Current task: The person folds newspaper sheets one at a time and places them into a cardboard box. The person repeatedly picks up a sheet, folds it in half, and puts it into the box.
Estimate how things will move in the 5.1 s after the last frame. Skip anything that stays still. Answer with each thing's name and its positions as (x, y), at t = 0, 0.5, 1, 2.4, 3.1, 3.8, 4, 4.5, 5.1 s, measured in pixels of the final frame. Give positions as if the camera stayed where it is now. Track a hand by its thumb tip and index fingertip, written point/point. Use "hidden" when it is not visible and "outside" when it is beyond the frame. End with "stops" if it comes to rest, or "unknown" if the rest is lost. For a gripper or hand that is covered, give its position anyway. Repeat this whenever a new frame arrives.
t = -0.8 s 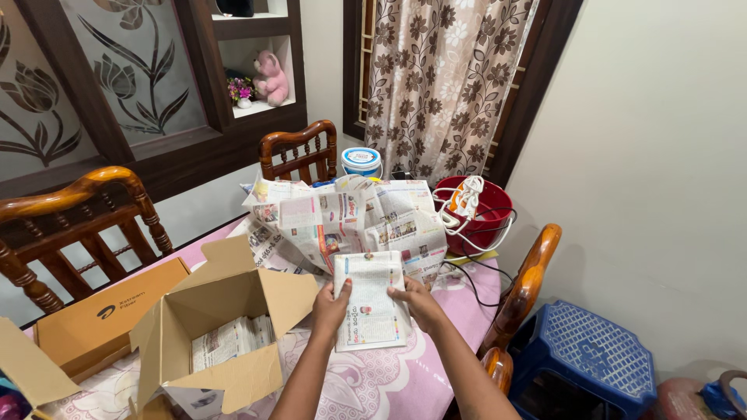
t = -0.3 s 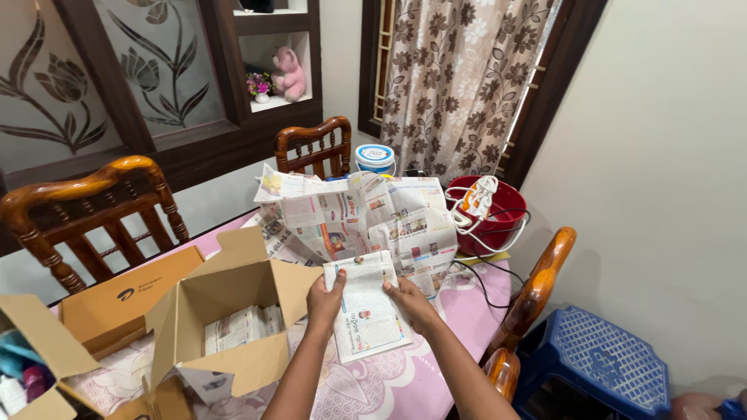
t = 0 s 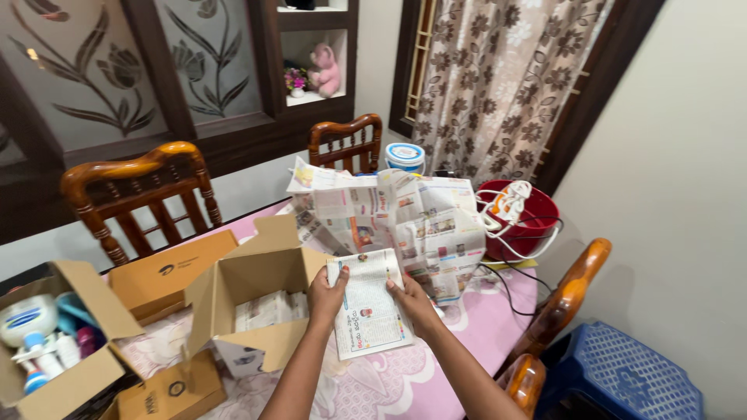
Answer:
folded newspaper packet: (369, 302) (308, 286) (276, 277) (290, 313) (285, 309) (284, 311) (277, 306) stops
left hand: (347, 270)/(343, 272) (277, 267)/(277, 256) (238, 294)/(230, 277) (247, 307)/(227, 273) (249, 304)/(227, 273) (249, 306)/(228, 275) (252, 305)/(232, 274) (280, 295)/(264, 265) (364, 273)/(360, 248)
right hand: (388, 283)/(381, 282) (330, 268)/(327, 259) (298, 265)/(305, 256) (312, 305)/(316, 298) (312, 338)/(283, 336) (298, 309)/(276, 315) (293, 293)/(273, 294) (339, 289)/(324, 281) (400, 285)/(394, 272)

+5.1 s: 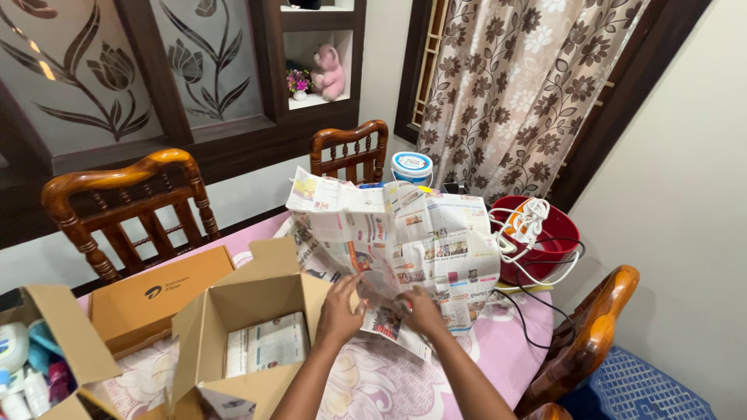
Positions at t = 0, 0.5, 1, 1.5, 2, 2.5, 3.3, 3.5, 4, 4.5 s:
large crumpled newspaper sheet: (394, 243) (394, 240) (396, 237) (392, 236) (361, 217) (359, 212) (387, 225) (398, 238) (410, 270) (428, 266)
white spray can with red cap: (427, 325) (427, 325) (426, 319) (419, 317) (405, 325) (380, 336) (375, 313) stops
left hand: (364, 304)/(360, 274) (382, 301)/(376, 263) (370, 292)/(367, 248) (357, 265)/(344, 233) (306, 236)/(274, 218) (325, 211)/(290, 192) (309, 255)/(287, 236) (311, 277)/(291, 254) (325, 310)/(307, 281) (362, 303)/(344, 277)
right hand: (403, 313)/(397, 298) (378, 331)/(377, 324) (411, 320)/(417, 299) (431, 332)/(433, 321) (417, 338)/(419, 323) (389, 337)/(388, 333) (405, 308)/(411, 292) (432, 312)/(432, 300) (478, 326)/(476, 324) (498, 308)/(502, 302)

